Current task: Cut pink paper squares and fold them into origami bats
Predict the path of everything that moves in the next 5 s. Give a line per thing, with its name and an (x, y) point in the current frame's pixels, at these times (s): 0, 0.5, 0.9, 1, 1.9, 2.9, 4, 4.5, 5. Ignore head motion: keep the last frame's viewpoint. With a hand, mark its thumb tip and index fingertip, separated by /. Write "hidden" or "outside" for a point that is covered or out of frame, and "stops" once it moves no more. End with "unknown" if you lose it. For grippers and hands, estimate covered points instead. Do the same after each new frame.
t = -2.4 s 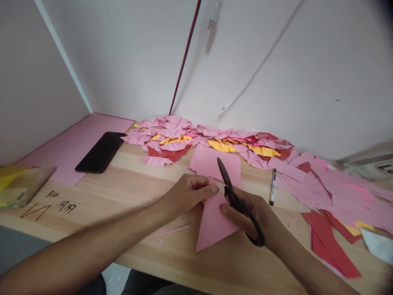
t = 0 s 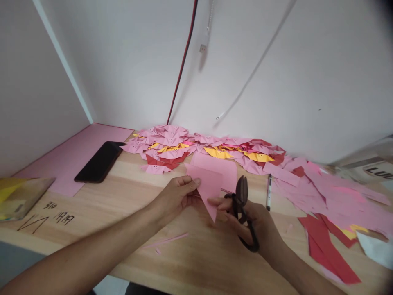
black scissors: (243, 210) (239, 203) (234, 213) stops
folded pink paper triangle: (208, 188) (193, 183) (191, 185) (191, 186) (192, 187) (197, 192) (200, 200) stops
left hand: (204, 179)/(206, 186) (193, 172)/(197, 172) (194, 175)/(199, 173) (194, 176)/(199, 174) (195, 177)/(201, 175) (199, 183)/(204, 183) (203, 186)/(209, 186) stops
right hand: (219, 214)/(218, 212) (242, 205)/(225, 212) (234, 214)/(229, 234) (234, 215)/(229, 234) (228, 211)/(225, 232) (228, 215)/(224, 230) (227, 216)/(231, 235) (225, 210)/(233, 232) (225, 211)/(232, 233)

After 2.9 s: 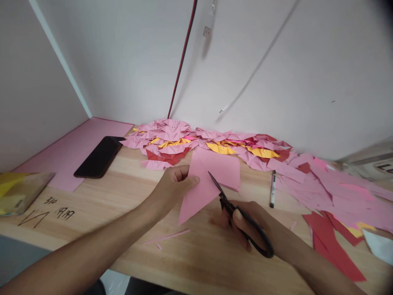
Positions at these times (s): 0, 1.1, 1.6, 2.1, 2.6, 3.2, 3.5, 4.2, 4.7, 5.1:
folded pink paper triangle: (199, 188) (202, 197) (204, 197) (204, 198) (207, 205) (207, 205) (206, 208) (208, 216) (208, 218) (209, 220)
left hand: (201, 180)/(206, 179) (205, 183)/(211, 183) (207, 185)/(213, 184) (206, 185)/(212, 183) (212, 192)/(215, 191) (211, 192)/(213, 192) (210, 181)/(212, 189) (209, 183)/(211, 195) stops
right hand: (232, 213)/(226, 228) (231, 214)/(233, 232) (228, 207)/(236, 230) (227, 209)/(234, 231) (225, 212)/(231, 230) (227, 212)/(230, 228) (223, 214)/(228, 228) (225, 219)/(231, 232) (226, 222)/(237, 240) (227, 221)/(234, 237)

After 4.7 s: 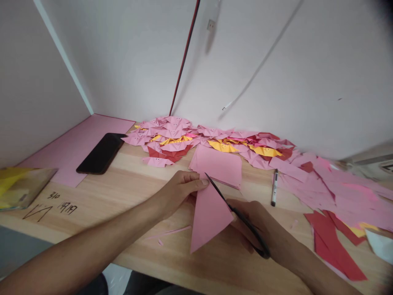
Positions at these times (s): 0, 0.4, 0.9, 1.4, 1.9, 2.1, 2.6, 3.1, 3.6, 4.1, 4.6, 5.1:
black scissors: (237, 214) (237, 213) (237, 216) (238, 214) (236, 216) (236, 217) (237, 218) (237, 216) (240, 205) (217, 207) (176, 218) (268, 226)
folded pink paper triangle: (209, 215) (211, 216) (213, 224) (212, 224) (212, 224) (212, 225) (212, 226) (213, 232) (193, 207) (162, 171) (157, 169) (161, 170)
left hand: (212, 182)/(213, 192) (212, 181)/(213, 193) (214, 188)/(215, 200) (214, 187)/(215, 199) (214, 183)/(211, 197) (213, 184)/(210, 198) (214, 184)/(212, 199) (219, 188)/(215, 204) (198, 167)/(192, 178) (162, 140)/(156, 151) (155, 136)/(147, 146) (159, 138)/(153, 144)
right hand: (228, 219)/(238, 237) (229, 218)/(235, 234) (229, 216)/(228, 229) (229, 217)/(236, 236) (228, 218)/(230, 234) (229, 219)/(227, 233) (229, 221)/(236, 239) (226, 219)/(239, 237) (229, 204)/(238, 222) (216, 214)/(226, 218) (183, 223)/(190, 215) (272, 232)/(274, 226)

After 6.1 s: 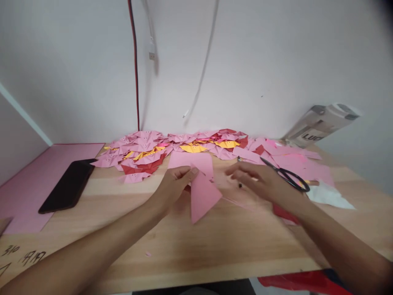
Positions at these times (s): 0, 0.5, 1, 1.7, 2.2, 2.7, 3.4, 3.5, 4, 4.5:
folded pink paper triangle: (203, 195) (200, 198) (205, 199) (201, 181) (204, 179) (191, 160) (188, 157) (193, 163) (199, 172) (201, 165)
left hand: (199, 169)/(200, 181) (199, 172)/(197, 180) (195, 168)/(197, 176) (198, 170)/(194, 175) (204, 178)/(197, 186) (194, 165)/(190, 173) (191, 163)/(184, 170) (194, 165)/(186, 172) (198, 171)/(197, 172) (199, 174)/(199, 171)
right hand: (236, 172)/(232, 176) (199, 178)/(211, 188) (201, 177)/(212, 187) (211, 163)/(211, 174) (208, 169)/(215, 178) (212, 165)/(211, 170) (204, 176)/(203, 184) (209, 170)/(206, 170) (211, 173)/(206, 170) (210, 169)/(210, 173)

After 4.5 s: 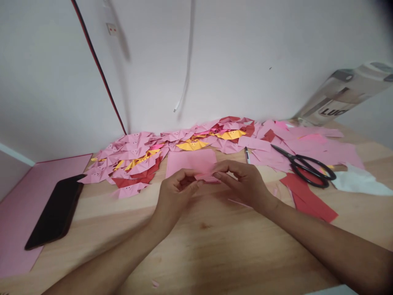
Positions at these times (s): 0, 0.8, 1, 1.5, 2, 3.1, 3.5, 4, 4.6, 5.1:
folded pink paper triangle: (203, 170) (202, 170) (202, 171) (203, 171) (204, 171) (203, 177) (204, 178) stops
left hand: (202, 182)/(201, 177) (202, 181)/(198, 187) (201, 181)/(198, 187) (202, 181)/(199, 187) (205, 182)/(200, 188) (202, 180)/(197, 188) (202, 179)/(194, 173) (200, 177)/(195, 174) (198, 176)/(196, 176) (200, 177)/(198, 176)
right hand: (215, 173)/(215, 177) (213, 174)/(219, 180) (213, 174)/(220, 181) (213, 174)/(220, 180) (213, 173)/(219, 180) (211, 178)/(219, 185) (212, 178)/(220, 186) (211, 179)/(221, 187) (210, 181)/(216, 184) (209, 184)/(210, 184)

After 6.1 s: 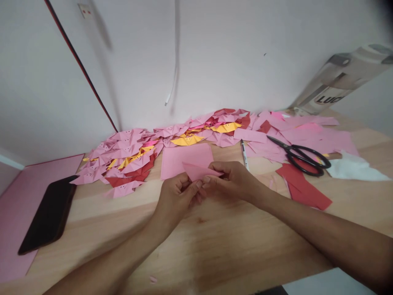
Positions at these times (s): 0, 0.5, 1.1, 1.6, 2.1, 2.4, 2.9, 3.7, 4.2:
folded pink paper triangle: (199, 171) (199, 171) (192, 167) (198, 173) (202, 181) (200, 185) (204, 194) (203, 195) (200, 190)
left hand: (205, 180)/(204, 188) (202, 178)/(202, 186) (197, 175)/(198, 180) (204, 182)/(196, 191) (196, 175)/(195, 184) (194, 177)/(193, 188) (200, 181)/(196, 193) (199, 181)/(195, 193) (194, 177)/(192, 188)
right hand: (205, 178)/(214, 184) (206, 177)/(212, 180) (209, 167)/(208, 173) (205, 176)/(205, 177) (205, 175)/(208, 175) (205, 174)/(204, 175) (202, 180)/(211, 190) (203, 181)/(207, 190) (203, 179)/(218, 188)

